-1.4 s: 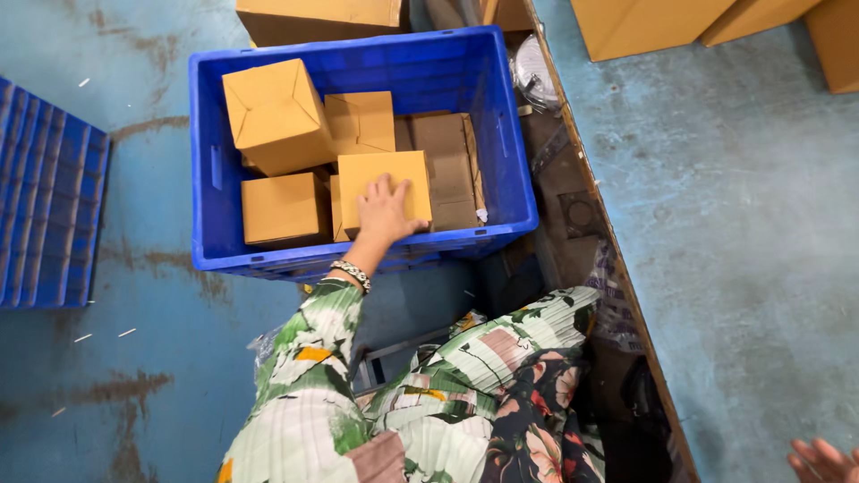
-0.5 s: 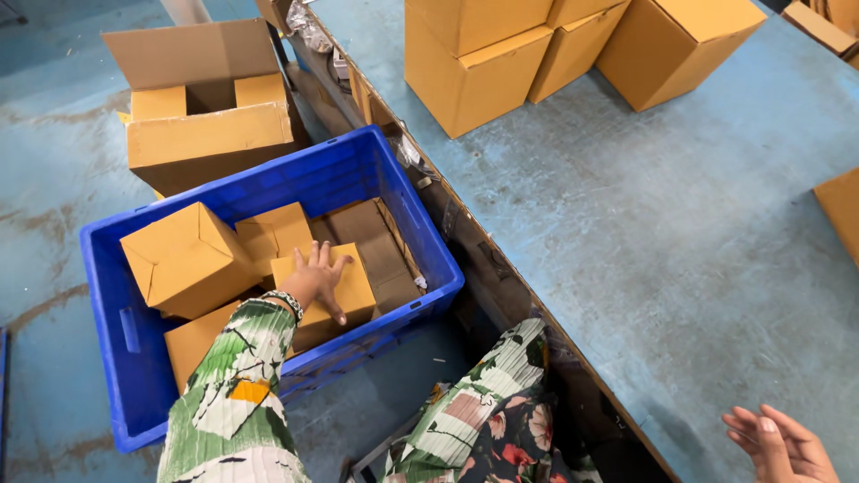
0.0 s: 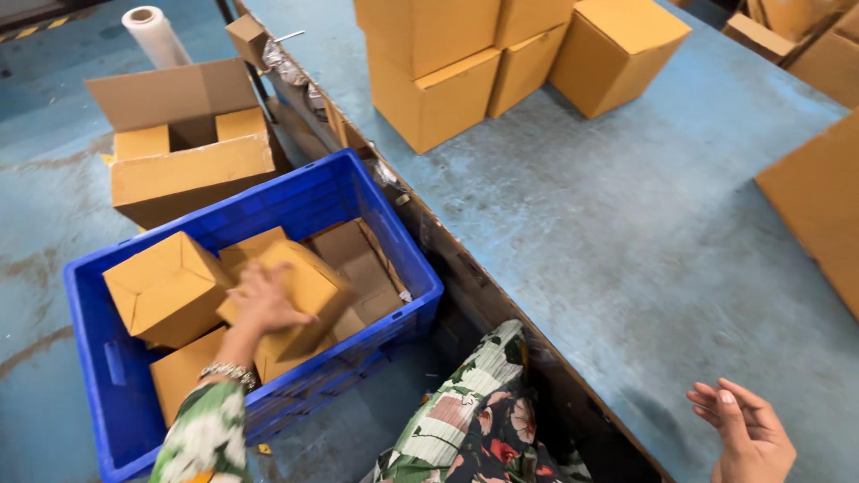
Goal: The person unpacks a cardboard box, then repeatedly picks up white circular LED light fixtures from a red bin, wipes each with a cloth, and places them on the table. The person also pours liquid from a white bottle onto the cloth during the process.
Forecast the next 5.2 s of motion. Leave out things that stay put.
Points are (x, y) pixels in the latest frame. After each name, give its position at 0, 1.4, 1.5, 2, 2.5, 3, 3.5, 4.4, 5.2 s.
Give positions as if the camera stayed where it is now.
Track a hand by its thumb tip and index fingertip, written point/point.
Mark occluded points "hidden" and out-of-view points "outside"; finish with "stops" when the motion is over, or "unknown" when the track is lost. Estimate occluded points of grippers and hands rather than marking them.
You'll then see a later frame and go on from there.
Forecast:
small brown cardboard box: (286, 303) (694, 366) (694, 366) (688, 364) (677, 363) (679, 359) (687, 352) (700, 368) (693, 335)
left hand: (314, 322)/(285, 262) (783, 350)/(832, 297) (846, 414)/outside (840, 405)/(804, 369) (844, 383)/(792, 350) (607, 128)/(615, 121) (606, 236)/(609, 213) (639, 476)/(632, 447) (616, 372)/(628, 349)
right hand: (724, 395)/(719, 389) (836, 425)/(846, 407) (808, 401)/(824, 394) (808, 397)/(824, 374) (782, 395)/(798, 370) (781, 391)/(807, 365) (787, 375)/(809, 345) (785, 386)/(808, 353) (723, 373)/(799, 330)

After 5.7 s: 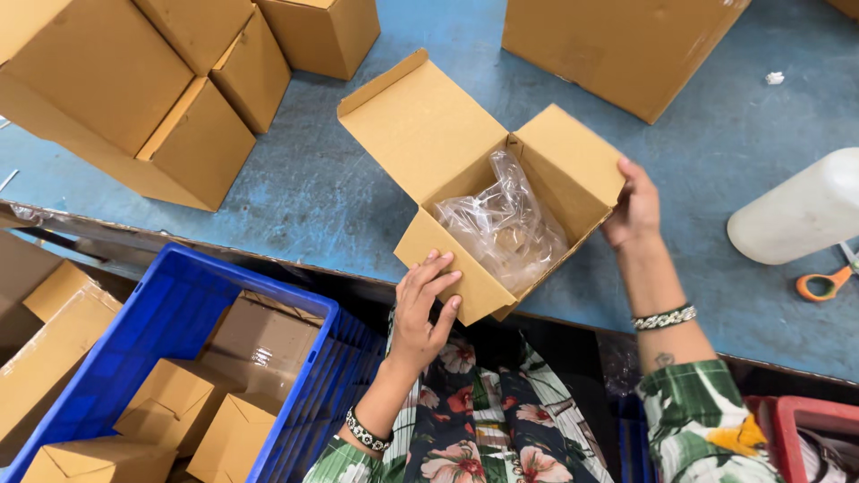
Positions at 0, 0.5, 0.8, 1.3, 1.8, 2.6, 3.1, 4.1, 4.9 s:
small brown cardboard box: (499, 221) (516, 209) (581, 209) (472, 169) (454, 167) (423, 163) (423, 163) (423, 163) (486, 217)
left hand: (457, 297)/(455, 273) (438, 262)/(439, 248) (497, 262)/(493, 229) (469, 240)/(456, 219) (523, 286)/(530, 261) (574, 311)/(579, 293) (569, 304)/(572, 289) (558, 297)/(556, 284) (485, 280)/(493, 272)
right hand: (626, 160)/(604, 157) (640, 201)/(613, 196) (692, 300)/(669, 290) (744, 357)/(726, 347) (775, 478)/(827, 482) (741, 411)/(755, 408) (651, 351)/(660, 350) (631, 353)/(641, 345) (503, 391)/(508, 384)

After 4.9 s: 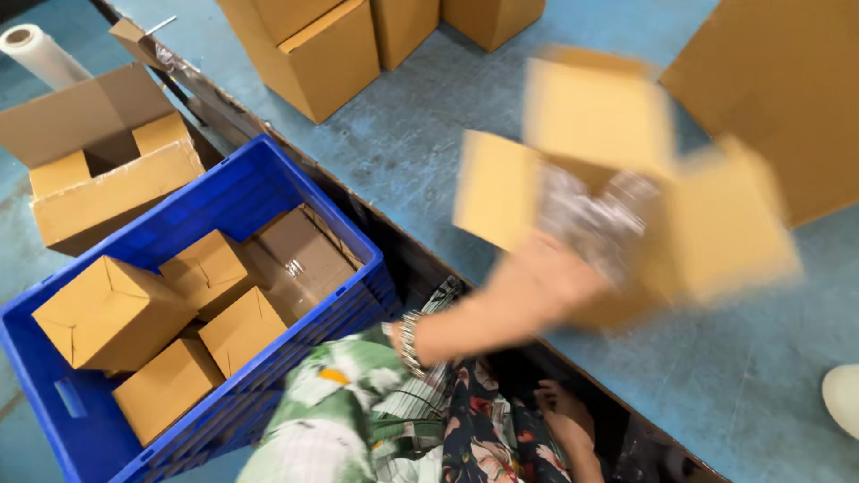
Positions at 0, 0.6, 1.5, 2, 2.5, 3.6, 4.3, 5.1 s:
small brown cardboard box: (604, 221) (571, 151) hidden hidden hidden hidden hidden hidden
beige wiping cloth: hidden hidden outside outside outside outside outside (684, 398)
left hand: (577, 286)/(589, 281) (506, 212)/(521, 208) (775, 436)/(782, 433) (768, 423)/(771, 420) (794, 448)/(795, 443) (767, 427)/(766, 419) outside/(784, 442) (636, 337)/(640, 340)
right hand: (537, 392)/(543, 386) (562, 379)/(567, 370) (578, 378)/(580, 370) (590, 386)/(591, 379) outside outside outside (772, 448)/(808, 422)

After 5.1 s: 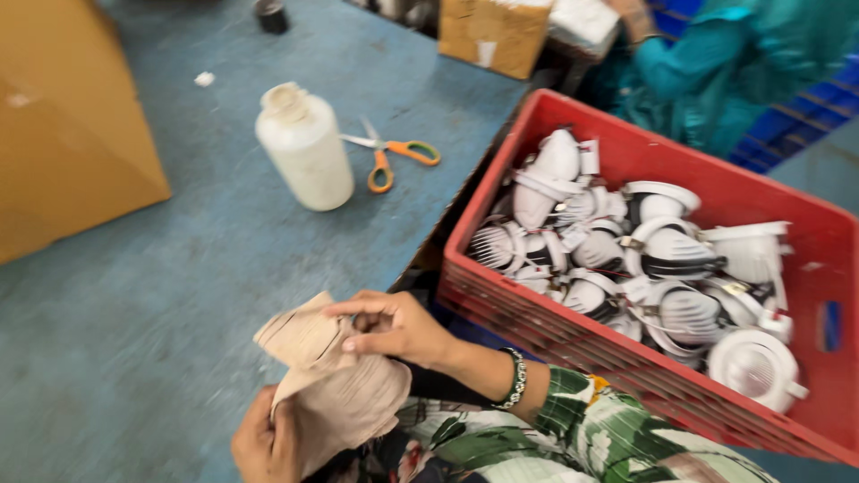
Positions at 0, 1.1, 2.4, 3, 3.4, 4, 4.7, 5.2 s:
beige wiping cloth: (333, 376) (256, 378) (256, 365) (253, 365) (259, 363) (257, 362) (267, 361) (268, 368)
white plastic bottle: (305, 149) (298, 136) (163, 269) (170, 254) (163, 262) (195, 270) (188, 216) (188, 216)
left hand: (283, 398)/(291, 388) (254, 374)/(200, 376) (240, 367)/(197, 353) (241, 370)/(197, 354) (243, 368)/(199, 350) (247, 368)/(205, 352) (260, 360)/(222, 344) (260, 368)/(226, 359)
right hand: (349, 348)/(329, 313) (271, 176)/(341, 102) (183, 292)/(122, 320) (189, 277)/(131, 307) (178, 293)/(124, 323) (237, 307)/(163, 233) (269, 248)/(258, 223) (633, 197)/(634, 194)

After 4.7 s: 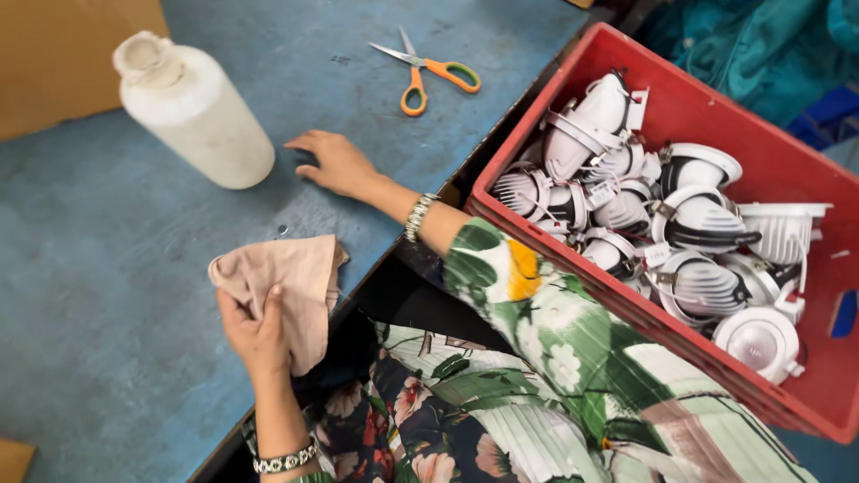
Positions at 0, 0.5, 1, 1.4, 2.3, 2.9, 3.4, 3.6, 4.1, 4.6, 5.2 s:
beige wiping cloth: (285, 286) (286, 291) (286, 286) (294, 287) (299, 282) (285, 286) (290, 282) (302, 284) (278, 279) (258, 283) (202, 301)
white round LED light fixture: (701, 221) (701, 221) (701, 221) (699, 220) (697, 216) (692, 219) (739, 221) (756, 214) (534, 91) (298, 143) (275, 227)
left hand: (278, 285)/(241, 263) (277, 291)/(244, 278) (277, 295)/(247, 273) (285, 285)/(261, 275) (291, 282)/(260, 265) (293, 271)/(266, 256) (292, 278)/(265, 262) (291, 284)/(263, 267) (259, 279)/(217, 263) (237, 283)/(202, 277) (174, 325)/(137, 302)
right hand: (293, 170)/(284, 141) (691, 169)/(692, 167) (755, 213)/(785, 211) (680, 239)/(727, 194) (674, 238)/(719, 186) (667, 232)/(657, 207) (758, 210)/(754, 187) (794, 204)/(810, 183) (595, 51)/(606, 20) (320, 156)/(309, 146) (290, 249)/(238, 187)

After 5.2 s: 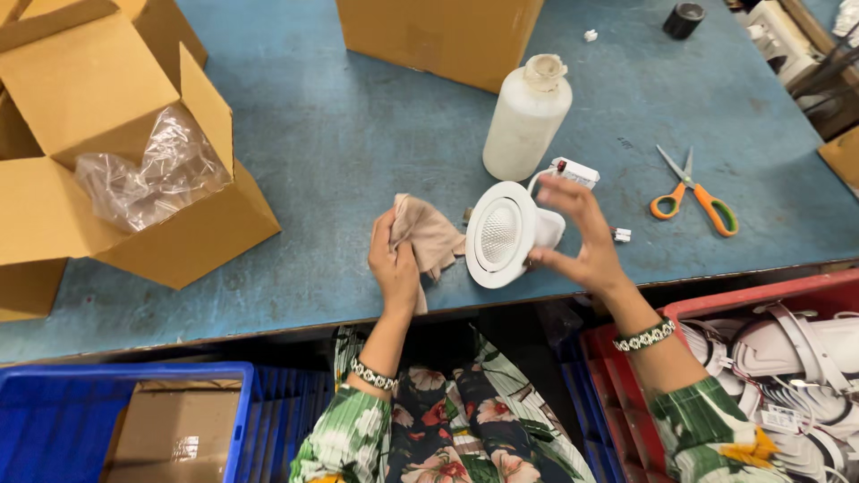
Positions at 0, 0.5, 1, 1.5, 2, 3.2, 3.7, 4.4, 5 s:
beige wiping cloth: (427, 241) (470, 243) (471, 245) (442, 253) (435, 264) (442, 296) (488, 264) (479, 256) (320, 289)
white round LED light fixture: (507, 235) (503, 246) (503, 248) (500, 256) (499, 254) (493, 251) (497, 237) (497, 253) (476, 264)
left hand: (402, 241)/(401, 213) (507, 295)/(506, 261) (495, 298)/(500, 263) (486, 282)/(475, 252) (464, 288)/(467, 276) (471, 334)/(471, 306) (523, 303)/(514, 258) (512, 301)/(520, 264) (276, 290)/(276, 272)
right hand: (525, 257)/(534, 197) (520, 229)/(509, 204) (523, 235)/(510, 207) (527, 244)/(516, 215) (524, 235)/(509, 209) (523, 237)/(512, 211) (541, 219)/(512, 210) (535, 220)/(508, 213) (496, 258)/(483, 219)

